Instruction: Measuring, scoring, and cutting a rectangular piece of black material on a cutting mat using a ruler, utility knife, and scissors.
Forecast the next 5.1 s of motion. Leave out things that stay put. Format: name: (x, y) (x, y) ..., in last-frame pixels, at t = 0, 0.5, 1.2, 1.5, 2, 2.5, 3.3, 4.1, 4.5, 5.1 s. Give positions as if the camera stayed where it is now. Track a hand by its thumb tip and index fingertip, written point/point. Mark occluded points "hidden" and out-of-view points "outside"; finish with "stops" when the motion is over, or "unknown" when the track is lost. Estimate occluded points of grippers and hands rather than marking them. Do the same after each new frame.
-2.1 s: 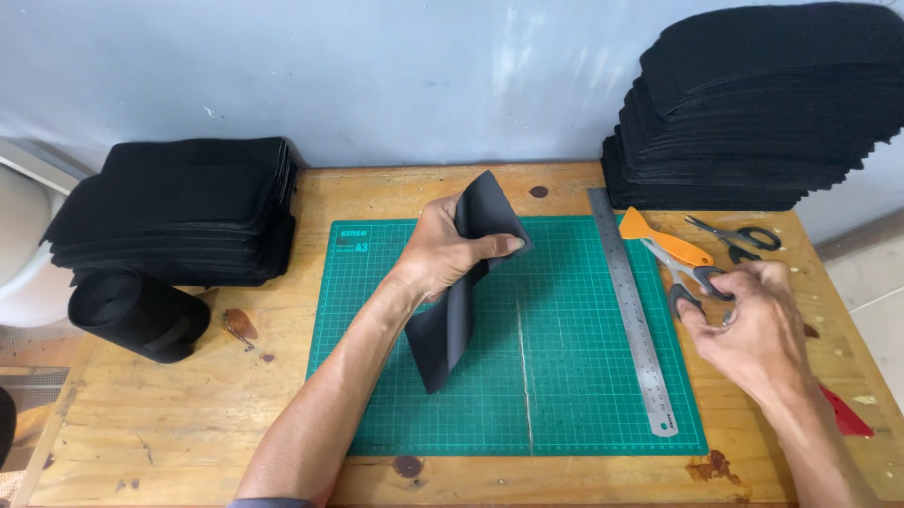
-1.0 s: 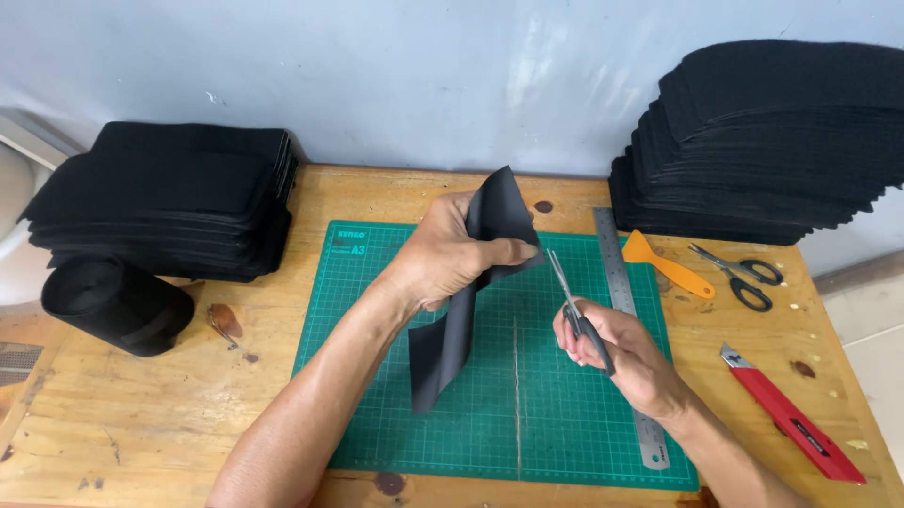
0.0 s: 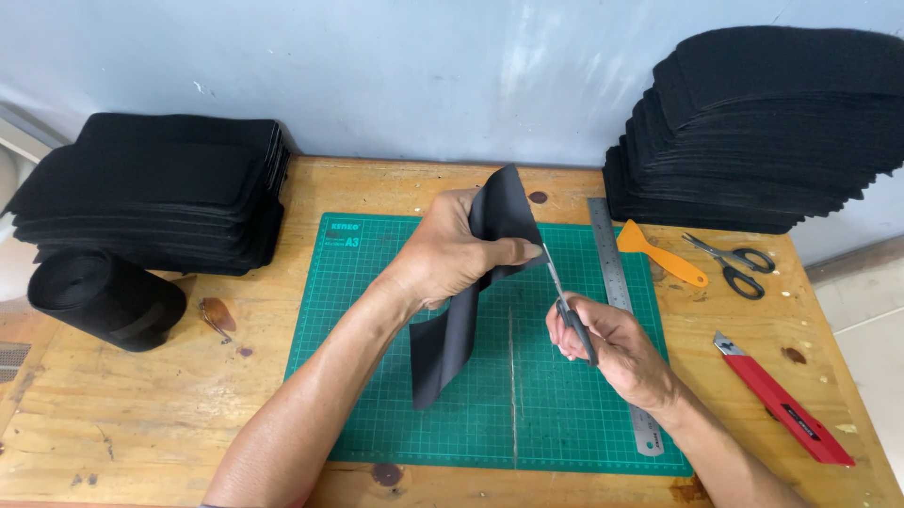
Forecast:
black rectangular piece of material: (462, 299) (467, 299) (473, 305) (475, 307) (467, 297) (471, 299) (475, 296) stops
left hand: (534, 253)/(525, 235) (548, 249)/(533, 235) (555, 262)/(547, 238) (556, 268)/(550, 240) (546, 255)/(536, 228) (536, 254)/(521, 242) (539, 250)/(523, 242) (556, 239)/(540, 221) stops

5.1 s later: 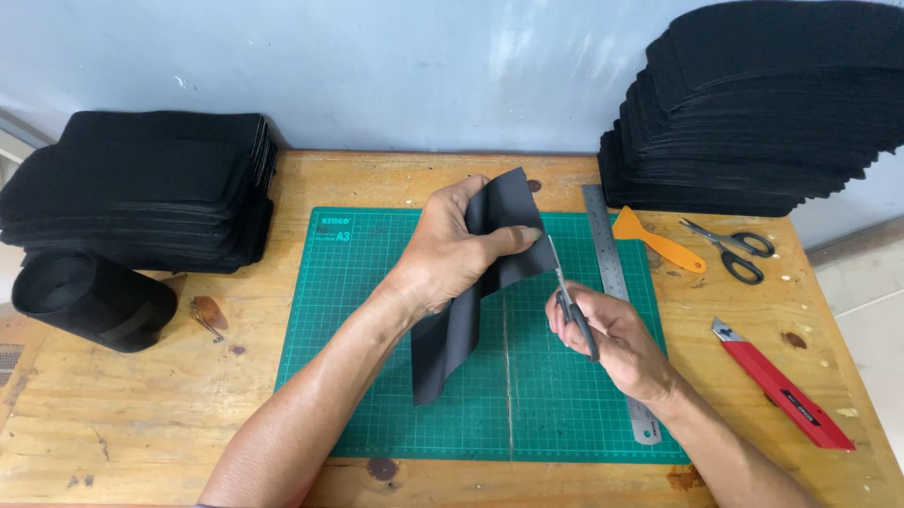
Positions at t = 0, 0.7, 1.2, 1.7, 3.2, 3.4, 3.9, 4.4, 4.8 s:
black rectangular piece of material: (468, 295) (472, 299) (475, 302) (475, 305) (481, 303) (482, 303) (481, 304) (485, 313) (486, 310)
left hand: (546, 229)/(528, 210) (548, 236)/(533, 217) (539, 238)/(533, 227) (536, 242)/(533, 233) (538, 234)/(536, 241) (544, 235)/(542, 242) (545, 237)/(545, 245) (547, 245)/(550, 251) (544, 234)/(544, 244)

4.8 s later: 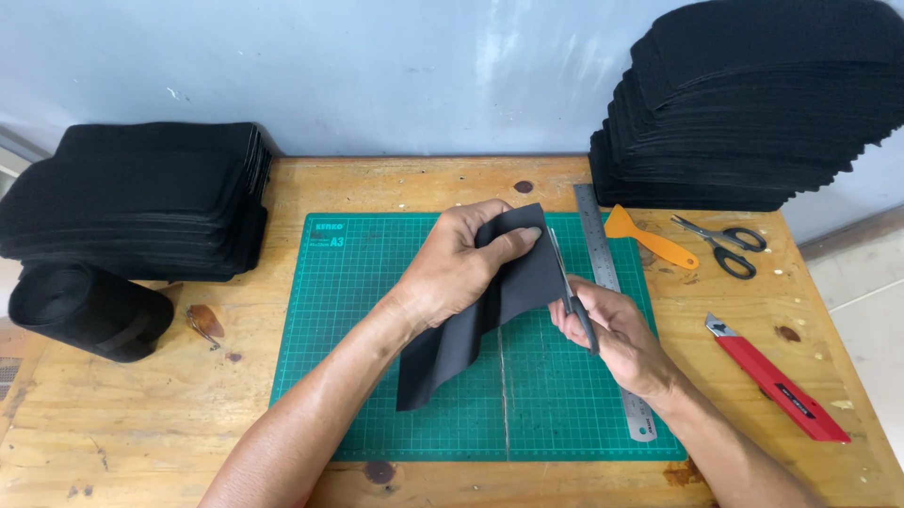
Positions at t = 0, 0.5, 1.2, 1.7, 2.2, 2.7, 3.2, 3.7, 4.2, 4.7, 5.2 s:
black rectangular piece of material: (477, 310) (481, 316) (483, 321) (486, 321) (485, 322) (484, 318) (469, 294) (422, 252) (486, 336) (519, 281) (539, 203)
large scissors with gray-black handles: (569, 289) (570, 281) (574, 280) (576, 283) (576, 284) (581, 275) (662, 267) (659, 279) (668, 281) stops
left hand: (533, 234)/(534, 244) (538, 245)/(536, 256) (541, 247)/(541, 260) (545, 248)/(543, 262) (547, 251)/(545, 263) (542, 251)/(541, 261) (519, 240)/(513, 237) (456, 180)/(447, 181) (550, 287)/(549, 247) (458, 283)/(457, 264) (451, 192)/(449, 189)
right hand: (561, 319)/(557, 336) (558, 316)/(564, 336) (560, 313)/(560, 332) (564, 318)/(557, 328) (560, 315)/(562, 337) (568, 307)/(571, 327) (659, 290)/(680, 294) (672, 306)/(677, 310) (573, 312)/(575, 270) (611, 273)/(607, 273) (671, 254)/(644, 233)

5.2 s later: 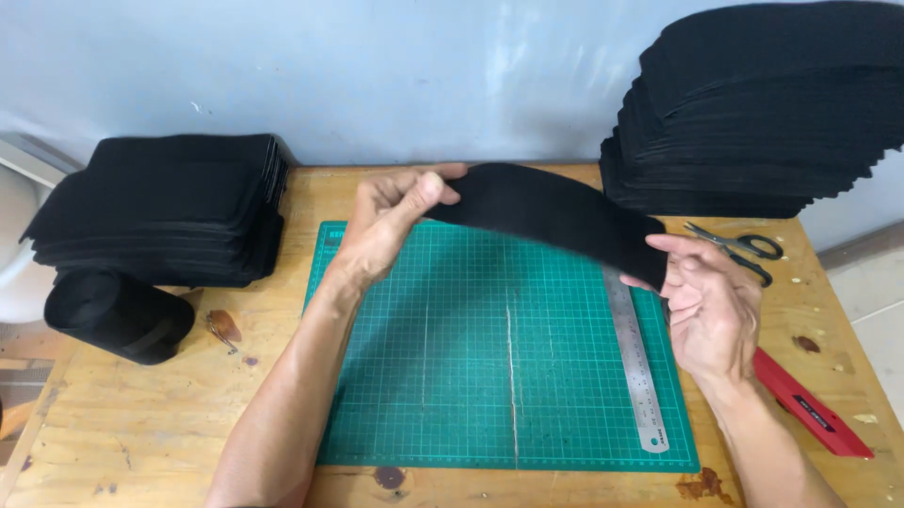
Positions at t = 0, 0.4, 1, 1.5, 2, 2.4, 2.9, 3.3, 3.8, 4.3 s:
black rectangular piece of material: (544, 212) (560, 214) (651, 192) (648, 225) (518, 298) (477, 302) (468, 298) (479, 296) (451, 357) (398, 290)
left hand: (456, 201)/(455, 198) (466, 203)/(438, 154) (528, 191)/(533, 159) (536, 212)/(541, 191) (547, 340)/(532, 267) (508, 275)/(500, 269) (496, 263)/(496, 257) (505, 255)/(496, 242) (515, 297)/(504, 278) (441, 218)/(437, 216)
right hand: (678, 262)/(650, 241) (658, 251)/(666, 230) (790, 218)/(786, 190) (805, 259)/(765, 220) (563, 297)/(545, 300) (727, 152)/(722, 153) (752, 133)/(746, 145) (632, 243)/(640, 259) (559, 285)/(551, 281) (681, 311)/(708, 318)

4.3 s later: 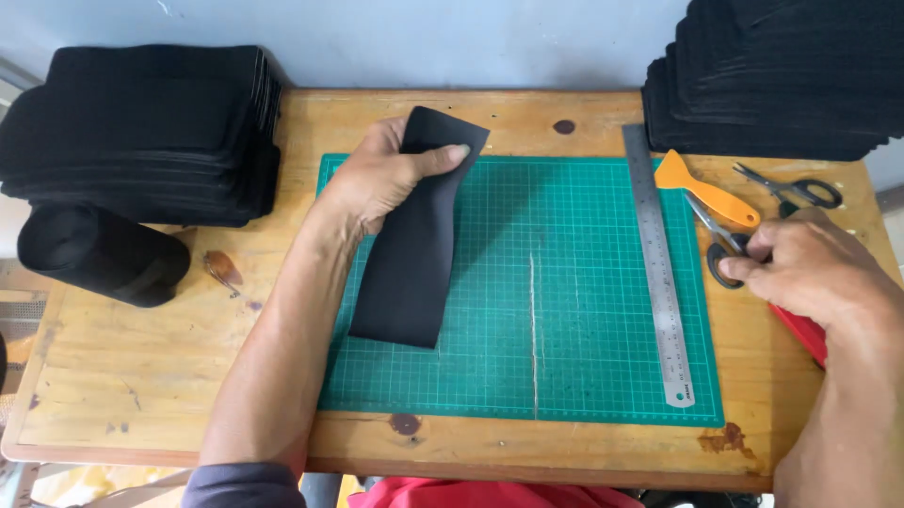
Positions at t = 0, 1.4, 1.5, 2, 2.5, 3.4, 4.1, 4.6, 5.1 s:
black rectangular piece of material: (414, 237) (477, 233) (473, 239) (464, 244) (463, 251) (494, 259) (524, 280) (535, 284) (533, 285)
large scissors with gray-black handles: (726, 237) (598, 212) (584, 207) (560, 222) (558, 226) (564, 233) (582, 233) (592, 237) (589, 238)
left hand: (464, 155)/(459, 152) (534, 148)/(493, 165) (530, 143)/(505, 155) (529, 148)/(496, 155) (535, 161)/(503, 161) (558, 166)/(526, 167) (578, 190)/(546, 192) stops
right hand: (720, 265)/(747, 273) (601, 243)/(571, 250) (581, 236)/(558, 244) (554, 245)/(554, 269) (546, 247)/(555, 274) (545, 262)/(549, 280) (565, 264)/(538, 272) (555, 263)/(532, 256) (554, 267)/(535, 268)

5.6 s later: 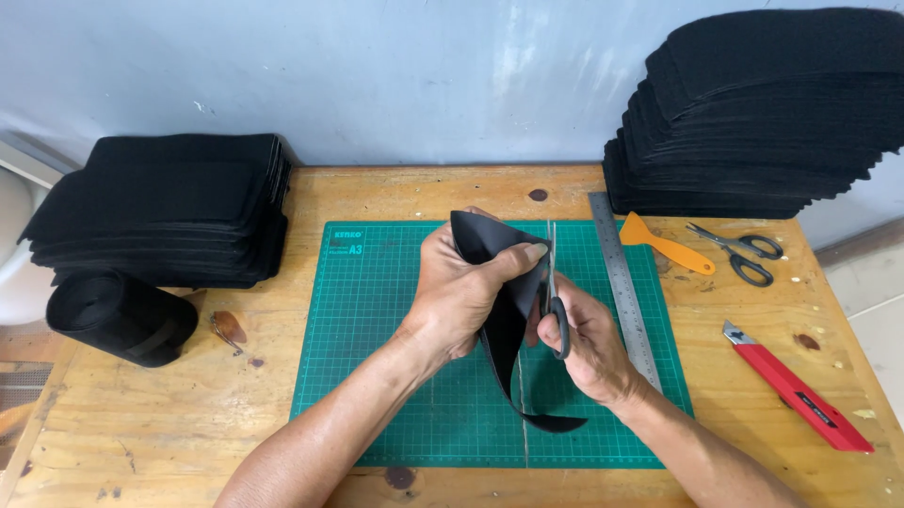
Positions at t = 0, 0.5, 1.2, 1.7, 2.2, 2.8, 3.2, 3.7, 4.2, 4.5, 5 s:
black rectangular piece of material: (504, 327) (485, 322) (463, 318) (454, 318) (440, 320) (431, 320) (429, 320) (470, 312) (506, 339) (509, 342) (494, 339)
large scissors with gray-black handles: (552, 289) (546, 291) (544, 298) (541, 301) (539, 304) (535, 306) (546, 298) (611, 250) (661, 243) (648, 239) (607, 258)
left hand: (537, 250)/(513, 252) (529, 249)/(506, 248) (518, 256)/(498, 251) (512, 259)/(493, 252) (506, 266)/(489, 258) (500, 265)/(488, 254) (504, 262)/(492, 245) (520, 239)/(497, 223) (547, 255)/(519, 240) (552, 261)/(523, 246) (553, 274)/(530, 243)
right hand: (532, 319)/(522, 330) (535, 323)/(528, 336) (531, 333)/(531, 347) (532, 332)/(532, 349) (533, 334)/(534, 350) (534, 334)/(541, 354) (543, 326)/(544, 345) (615, 283)/(553, 265) (603, 265)/(625, 236) (600, 263)/(610, 247) (574, 291)/(588, 248)

